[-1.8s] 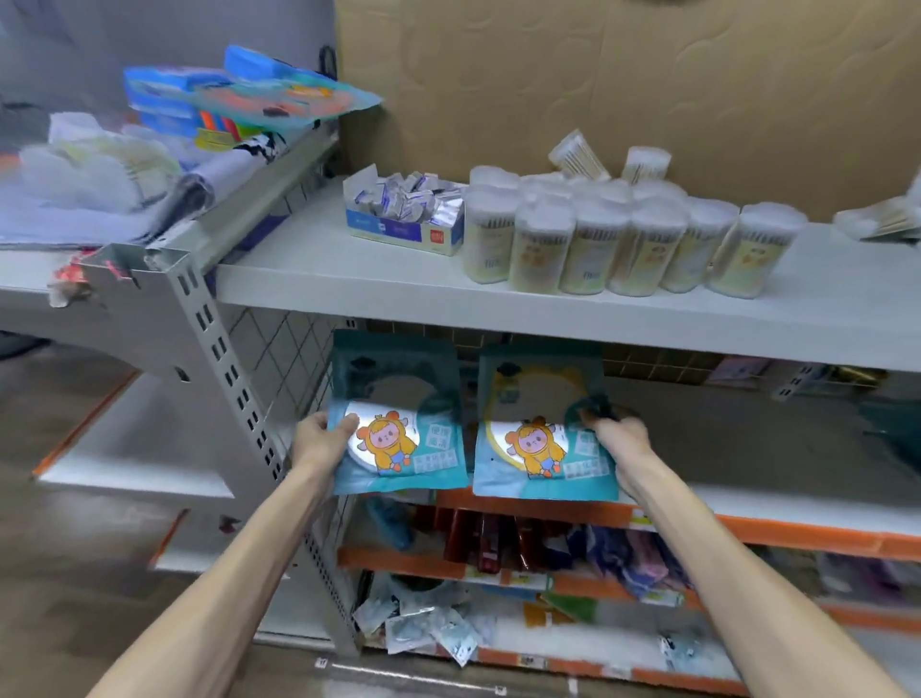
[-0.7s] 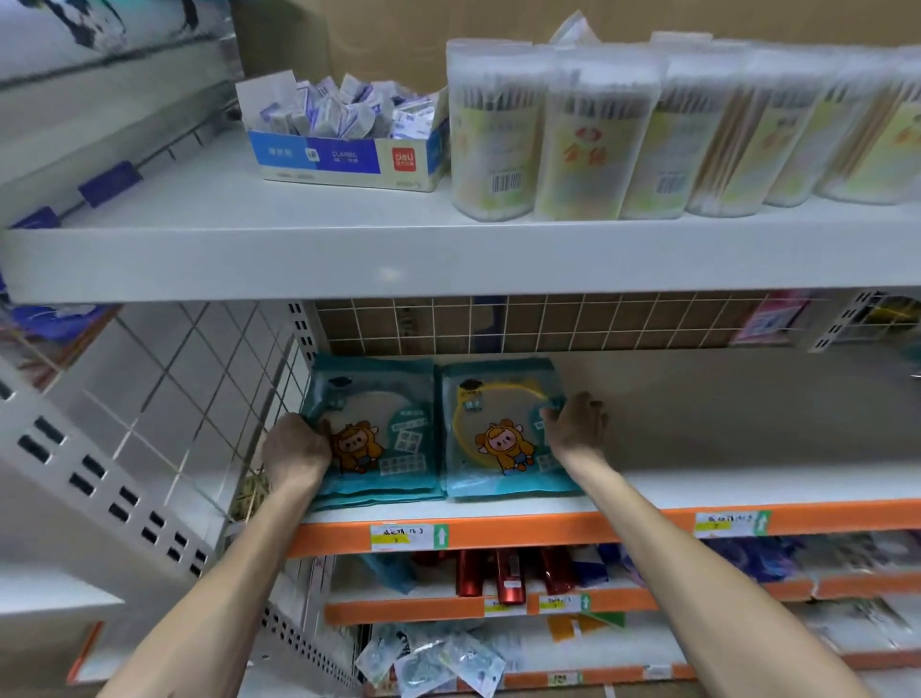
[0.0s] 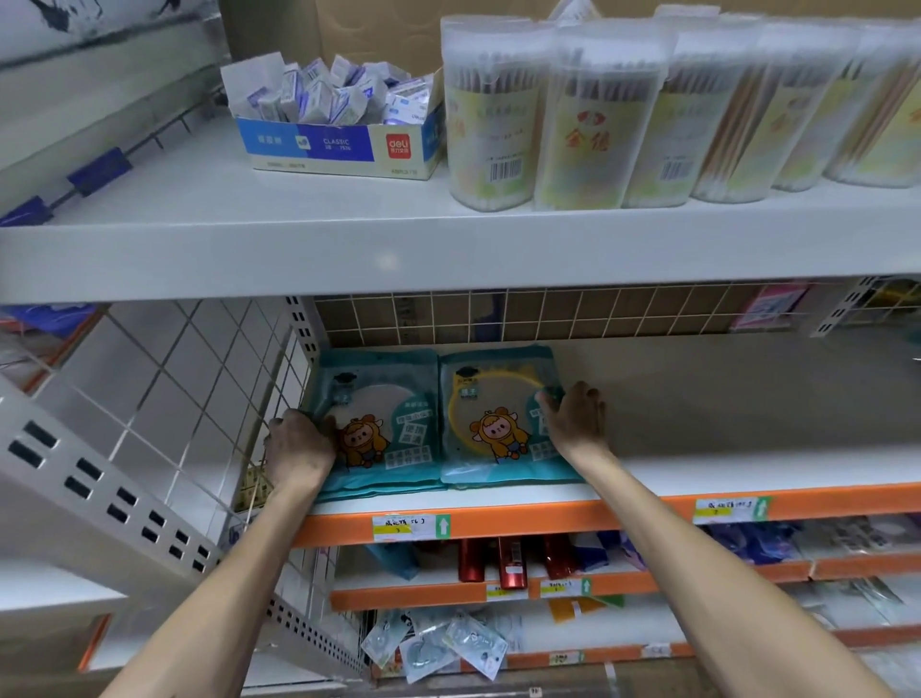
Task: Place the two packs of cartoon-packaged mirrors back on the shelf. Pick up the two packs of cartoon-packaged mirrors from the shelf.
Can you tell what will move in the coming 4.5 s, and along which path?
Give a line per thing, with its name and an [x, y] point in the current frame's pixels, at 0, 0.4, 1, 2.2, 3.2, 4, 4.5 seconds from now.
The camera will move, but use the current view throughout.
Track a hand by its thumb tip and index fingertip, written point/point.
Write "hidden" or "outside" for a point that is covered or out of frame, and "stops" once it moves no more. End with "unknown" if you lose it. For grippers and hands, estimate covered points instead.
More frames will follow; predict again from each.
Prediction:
left hand: [330, 419]/[308, 429] [391, 376]/[379, 310] [650, 513]/[612, 397] outside outside outside outside
right hand: [542, 391]/[570, 396] [526, 378]/[534, 324] [727, 518]/[743, 428] outside outside outside outside

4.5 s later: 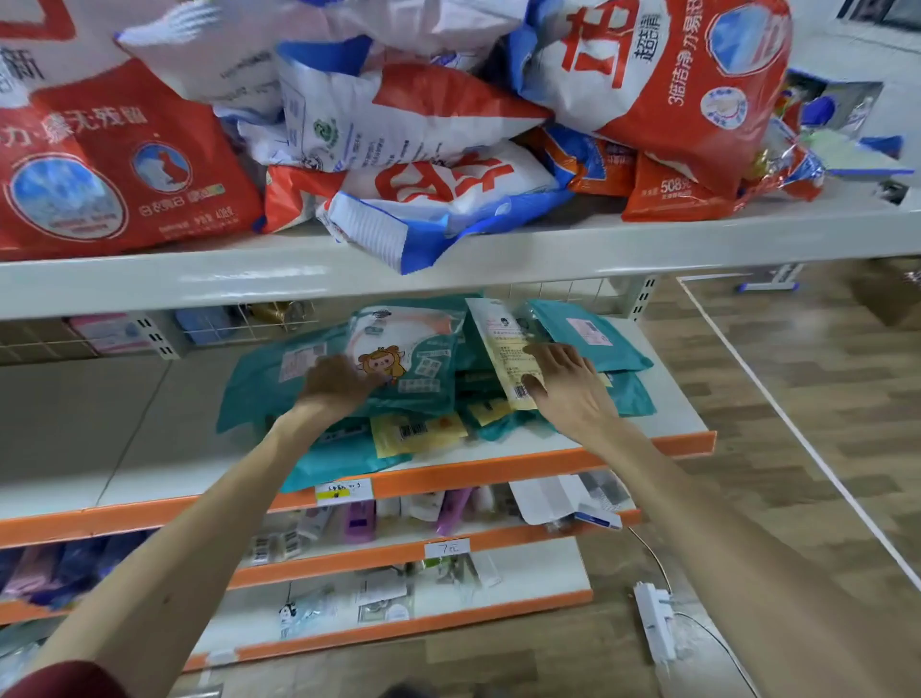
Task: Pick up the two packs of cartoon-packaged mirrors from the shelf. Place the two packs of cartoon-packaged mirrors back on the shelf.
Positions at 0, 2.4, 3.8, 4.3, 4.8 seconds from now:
teal cartoon mirror pack, orange rim: [404, 358] [384, 365] [241, 434] outside hidden
teal cartoon mirror pack, orange rim: [589, 337] [561, 355] [462, 388] [41, 556] outside
left hand: [384, 367]/[355, 357] [362, 361]/[341, 327] [198, 453]/[195, 473] outside unknown
right hand: [528, 383]/[535, 358] [621, 298]/[579, 316] [495, 374]/[491, 371] [34, 532]/[27, 525] outside

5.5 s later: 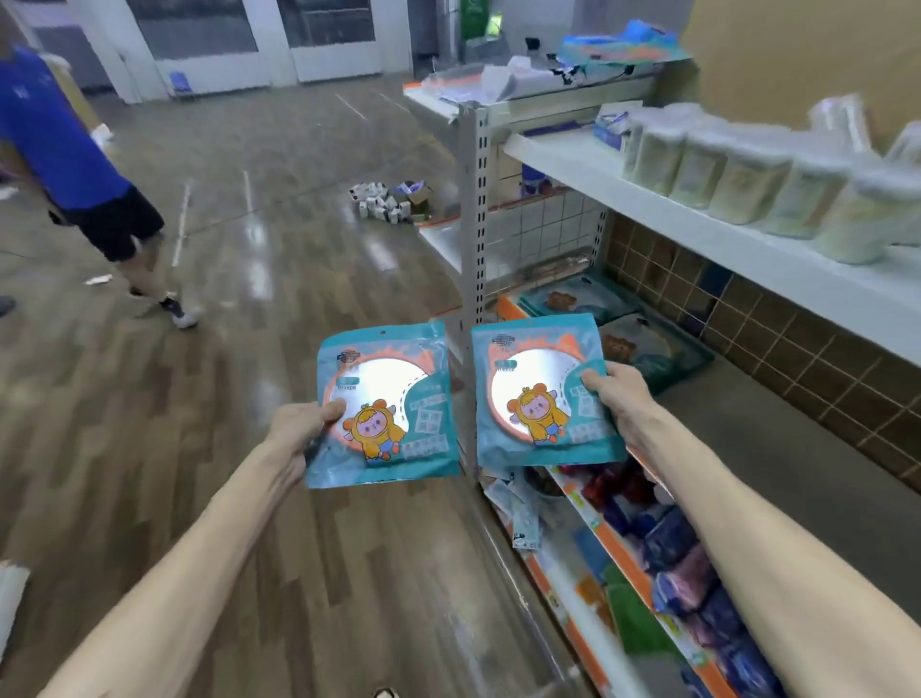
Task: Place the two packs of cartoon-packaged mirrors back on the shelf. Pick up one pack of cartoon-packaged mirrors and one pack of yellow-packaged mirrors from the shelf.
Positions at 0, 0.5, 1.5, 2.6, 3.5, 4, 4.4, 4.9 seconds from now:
teal cartoon mirror pack, orange rim: [384, 404] [452, 312] [574, 281] [575, 302] [567, 291] [567, 291] [567, 291] hidden
teal cartoon mirror pack, orange rim: [545, 391] [570, 353] [654, 341] [641, 358] [631, 347] stops
left hand: [350, 407]/[344, 417] [427, 301]/[426, 309] [565, 253]/[559, 262] [565, 275]/[557, 284] [578, 290]/[597, 254] [579, 325]/[624, 287] [575, 423]/[637, 386] outside
right hand: [583, 381]/[578, 384] [597, 344]/[594, 345] [691, 333]/[686, 334] [675, 347]/[678, 355] [606, 318]/[633, 301] [604, 335]/[658, 321] [589, 466]/[665, 445] outside

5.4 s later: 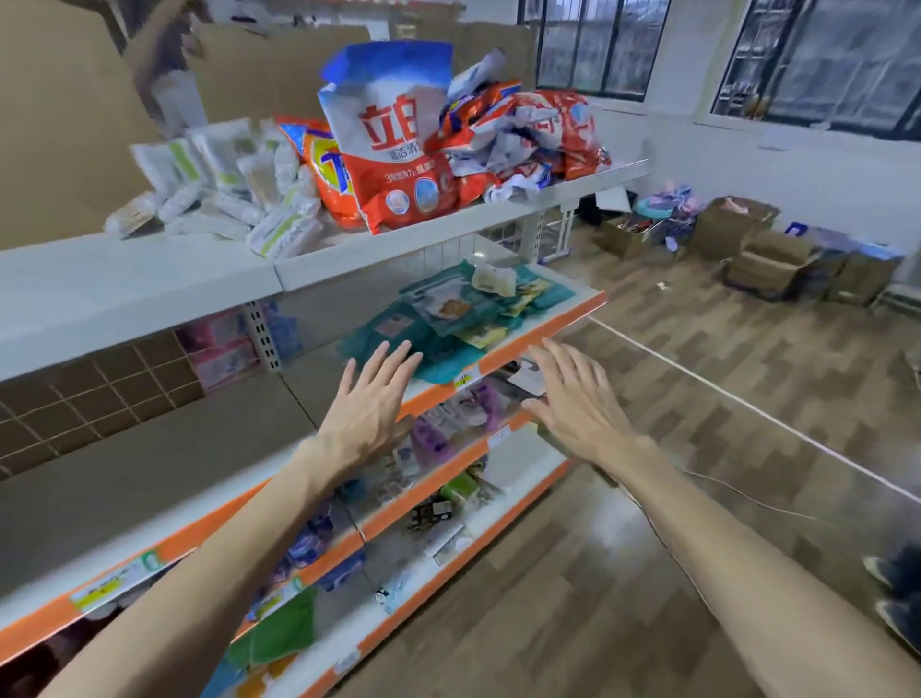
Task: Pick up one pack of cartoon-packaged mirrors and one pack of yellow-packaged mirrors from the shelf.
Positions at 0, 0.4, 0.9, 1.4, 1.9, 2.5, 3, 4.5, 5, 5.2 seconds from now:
teal cartoon mirror pack, blue-grey rim: [448, 304] [448, 304] [448, 304] [448, 304] [448, 304] [448, 304] [453, 312] [446, 315] [441, 321] [431, 321]
yellow and white mirror pack: [494, 279] [494, 279] [494, 279] [494, 279] [494, 279] [494, 279] [509, 280] [512, 289] [517, 290] [521, 281]
left hand: [415, 416]/[414, 349] [463, 363]/[454, 310] [470, 323]/[456, 283] [442, 302]/[422, 264] [455, 301]/[434, 266] [470, 322]/[447, 290] [457, 312]/[443, 312] [439, 308]/[433, 315] [433, 313]/[429, 314] [423, 311]/[413, 319]
right hand: [526, 401]/[538, 348] [548, 340]/[550, 300] [525, 298]/[518, 265] [507, 272]/[502, 242] [537, 268]/[515, 240] [497, 280]/[486, 269] [499, 281]/[504, 283] [513, 277]/[518, 286] [516, 279]/[521, 283] [518, 264]/[517, 266]

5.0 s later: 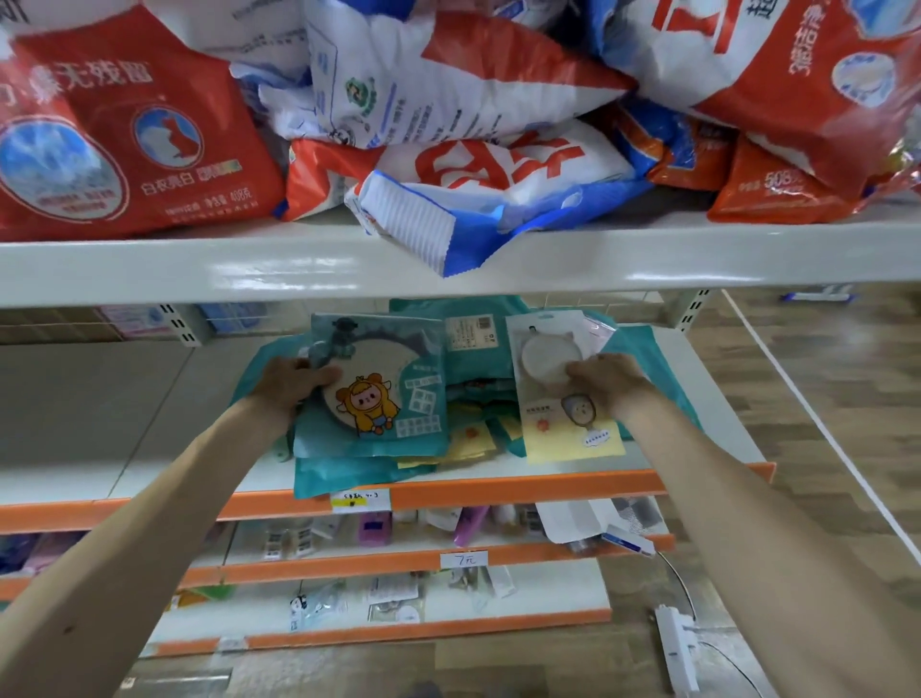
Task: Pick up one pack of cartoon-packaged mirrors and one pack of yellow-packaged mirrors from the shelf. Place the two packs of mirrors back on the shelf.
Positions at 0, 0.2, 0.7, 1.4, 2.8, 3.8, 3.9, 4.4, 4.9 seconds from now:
teal cartoon mirror pack, blue-grey rim: [374, 386] [339, 385] [41, 516] outside outside outside outside outside outside
yellow and white mirror pack: [564, 384] [557, 380] [359, 419] outside outside outside outside outside outside
left hand: [343, 375]/[337, 374] [300, 373]/[290, 376] outside outside outside outside outside outside outside
right hand: [564, 366]/[576, 376] [561, 350]/[561, 351] [319, 408]/[342, 402] outside outside outside outside outside outside

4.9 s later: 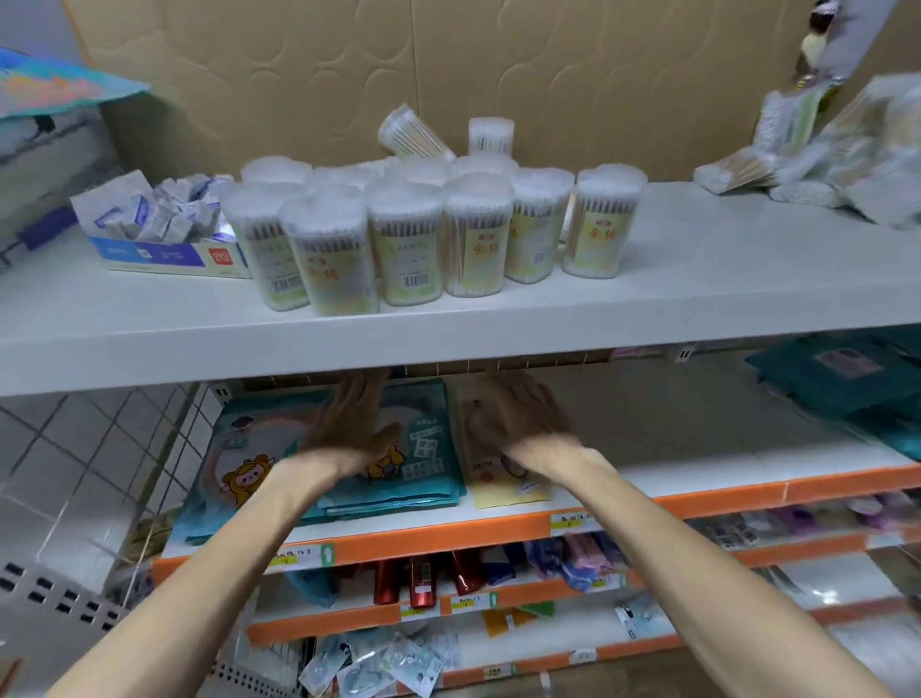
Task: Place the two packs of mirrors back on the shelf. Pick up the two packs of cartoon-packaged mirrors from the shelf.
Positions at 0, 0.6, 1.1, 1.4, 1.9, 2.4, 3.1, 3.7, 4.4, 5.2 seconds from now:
left hand: [404, 427]/[392, 356] [429, 505]/[429, 423] [489, 590]/[498, 490] [623, 582]/[643, 487] outside outside outside outside [908, 406]/[887, 354] [895, 416]/[882, 373]
right hand: [479, 416]/[480, 386] [586, 492]/[582, 434] [671, 587]/[668, 506] [816, 628]/[805, 539] outside outside outside outside outside outside

